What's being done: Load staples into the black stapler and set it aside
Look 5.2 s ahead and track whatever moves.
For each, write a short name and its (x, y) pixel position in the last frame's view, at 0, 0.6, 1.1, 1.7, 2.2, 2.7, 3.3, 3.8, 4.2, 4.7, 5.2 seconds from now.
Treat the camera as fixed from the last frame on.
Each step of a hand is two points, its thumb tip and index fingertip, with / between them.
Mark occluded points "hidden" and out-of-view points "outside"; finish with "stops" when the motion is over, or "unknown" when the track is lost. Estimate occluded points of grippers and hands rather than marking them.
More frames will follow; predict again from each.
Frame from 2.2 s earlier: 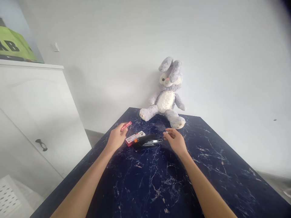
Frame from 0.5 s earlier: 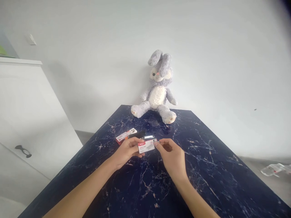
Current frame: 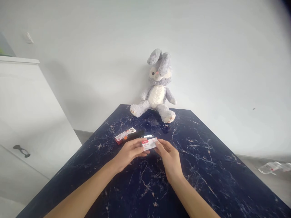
black stapler with orange tip: (137, 136) (137, 136) (136, 140) (134, 140) (131, 141) (137, 137) (135, 140) (163, 168) (166, 165) (169, 165) (165, 162)
red and white staple box: (150, 144) (144, 141) (127, 149) (125, 149) (125, 149) (134, 149) (173, 199) (173, 199) (173, 199) (176, 202) (179, 204)
red and white staple box: (121, 137) (121, 137) (122, 136) (123, 136) (121, 137) (124, 146) (128, 157) (148, 186) (144, 181) (144, 190) (145, 186)
red and white staple box: (120, 141) hidden hidden hidden hidden hidden hidden hidden (145, 161) (145, 162) hidden
small white box with black picture: (131, 131) (131, 131) (131, 131) (131, 131) (131, 131) (131, 131) (136, 133) (163, 155) (165, 153) stops
left hand: (145, 147)/(148, 140) (141, 143)/(142, 140) (129, 140)/(132, 134) (127, 140)/(129, 129) (122, 140)/(127, 136) (132, 145)/(135, 140) (136, 145)/(137, 137) (159, 175)/(163, 157) (150, 166)/(154, 158) (150, 163)/(156, 154) (152, 169)/(158, 154)
right hand: (157, 142)/(156, 140) (151, 145)/(151, 137) (149, 145)/(151, 131) (144, 147)/(146, 132) (143, 146)/(142, 131) (149, 142)/(148, 130) (153, 138)/(151, 133) (177, 146)/(173, 143) (172, 166)/(169, 157) (156, 207)/(148, 198) (188, 213)/(177, 196)

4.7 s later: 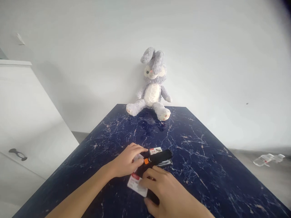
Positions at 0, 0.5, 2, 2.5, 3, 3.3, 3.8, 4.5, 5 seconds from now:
red and white staple box: (137, 185) (139, 182) (146, 156) (145, 162) (144, 158) (146, 157) (140, 146) (147, 157) (148, 156)
left hand: (143, 159)/(150, 150) (145, 165)/(152, 151) (141, 150)/(144, 150) (141, 150)/(145, 153) (139, 146)/(144, 147) (140, 146)/(145, 147) (133, 137)/(137, 136) (137, 147)/(143, 147) (137, 148)/(142, 148)
right hand: (147, 200)/(140, 192) (177, 203)/(168, 188) (165, 155)/(161, 152) (156, 163)/(152, 169) (156, 167)/(155, 166) (157, 165)/(158, 166) (177, 147)/(175, 152) (164, 157)/(163, 163) (161, 158)/(162, 163)

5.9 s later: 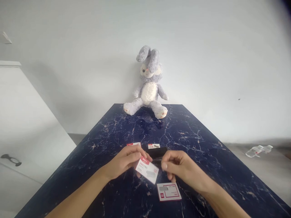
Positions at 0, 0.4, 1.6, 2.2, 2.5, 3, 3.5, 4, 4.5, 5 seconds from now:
black stapler with orange tip: (157, 153) (156, 155) (156, 154) (156, 153) (156, 153) (154, 155) (167, 158) (168, 165) stops
red and white staple box: (169, 191) (169, 191) (169, 191) (169, 191) (169, 191) (169, 191) (169, 191) (168, 192) (158, 184) (149, 178)
red and white staple box: (147, 170) (141, 178) (141, 178) (141, 178) (141, 178) (141, 178) (147, 184) (142, 174) (149, 179) (154, 186)
strip of silver staples: (158, 160) (172, 146) (172, 155) (169, 155) hidden hidden hidden hidden hidden hidden
left hand: (143, 156)/(148, 161) (143, 158)/(147, 152) (141, 157)/(144, 152) (141, 157)/(143, 153) (141, 157)/(143, 153) (143, 160)/(145, 144) (156, 175)/(159, 155) (144, 195)/(149, 162) (151, 206)/(150, 172) (139, 166)/(144, 143)
right hand: (163, 165)/(164, 167) (172, 147)/(171, 145) (172, 156)/(168, 153) (176, 154)/(171, 152) (173, 156)/(168, 154) (171, 167)/(168, 140) (173, 156)/(168, 136) (167, 188)/(178, 187) unknown

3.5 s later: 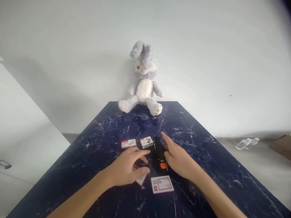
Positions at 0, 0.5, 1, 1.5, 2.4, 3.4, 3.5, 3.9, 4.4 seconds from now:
black stapler with orange tip: (160, 154) (159, 160) (159, 160) (159, 160) (159, 160) (159, 160) (160, 161) (159, 156) (156, 158)
red and white staple box: (162, 184) (161, 186) (151, 179) (142, 174) (142, 174) (148, 174) (149, 174) (151, 173) (147, 174)
red and white staple box: (141, 179) (137, 171) (143, 175) (147, 182) (153, 153) (149, 163) (148, 162) (150, 161) (147, 163)
red and white staple box: (129, 144) (129, 144) (129, 144) (129, 144) (130, 157) (147, 171) (148, 172) (151, 170) (147, 173)
left hand: (149, 170)/(152, 152) (137, 191)/(143, 158) (143, 200)/(144, 168) (132, 163)/(137, 140) (132, 168)/(137, 143) (148, 181)/(147, 141) (148, 179)/(146, 140) (153, 177)/(149, 140) (153, 181)/(153, 145)
right hand: (167, 151)/(162, 132) (160, 183)/(170, 181) unknown

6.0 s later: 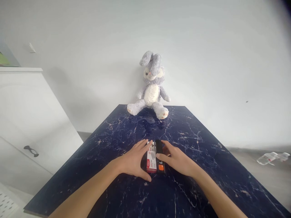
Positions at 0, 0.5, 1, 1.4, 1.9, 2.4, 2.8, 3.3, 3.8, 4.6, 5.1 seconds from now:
black stapler with orange tip: (160, 156) (161, 156) (195, 137) (207, 136) (206, 137) (206, 137) (206, 137) (206, 137) (206, 137) (203, 130) (201, 130)
red and white staple box: (151, 171) (153, 170) (189, 145) (199, 143) (198, 144) (198, 144) (198, 144) (198, 144) (198, 144) hidden hidden
red and white staple box: (151, 160) (153, 160) (188, 139) (200, 137) (199, 138) (199, 138) (199, 138) (199, 138) (199, 138) (195, 136) (195, 135)
red and white staple box: (151, 169) (153, 168) (188, 143) (199, 141) (198, 141) (198, 141) (198, 141) (198, 141) (198, 141) hidden hidden
small white box with black picture: (151, 146) (153, 147) (185, 131) (195, 130) (192, 131) stops
left hand: (151, 182)/(151, 139) (153, 179)/(152, 139) (193, 153)/(186, 124) (206, 152)/(195, 124) (147, 142)/(150, 137) (145, 144)/(147, 135) (146, 144)/(148, 139) (146, 144)/(149, 140) (146, 142)/(150, 142) (144, 144)/(144, 146) (145, 144)/(146, 146)
right hand: (159, 153)/(158, 142) (159, 153)/(162, 156) (194, 135)/(192, 136) (212, 130)/(213, 128) (160, 140)/(159, 140) (155, 145)/(152, 138) (155, 145)/(152, 142) (155, 146)/(152, 141) (163, 139)/(159, 139) (193, 129)/(209, 126) (192, 136)/(206, 126)

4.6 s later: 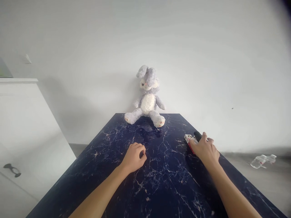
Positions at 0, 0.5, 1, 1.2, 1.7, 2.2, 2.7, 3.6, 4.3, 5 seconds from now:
black stapler with orange tip: (199, 137) (197, 137) (172, 138) (165, 138) (123, 136) (122, 138) (125, 140) (118, 147) (124, 147) (125, 147)
red and white staple box: (192, 144) (192, 143) (168, 144) (162, 144) (123, 144) (122, 146) (120, 146) hidden hidden hidden
small white box with black picture: (188, 138) (188, 138) (163, 140) (157, 141) (119, 141) (115, 141) (115, 137) (115, 139) stops
left hand: (144, 154)/(144, 156) (145, 154)/(146, 156) (134, 150)/(134, 152) (122, 147)/(122, 149) (114, 144)/(115, 138) (116, 143)/(120, 143) (114, 140)/(117, 136) (110, 142)/(112, 139) (113, 144)/(115, 148) (114, 144)/(114, 148)
right hand: (190, 137)/(204, 133) (189, 143)/(201, 133) (169, 148)/(175, 132) (162, 149)/(166, 133) (125, 149)/(126, 133) (123, 151)/(122, 143) (124, 146)/(126, 142) (122, 150)/(122, 140) (134, 148)/(132, 145) (133, 150)/(133, 142)

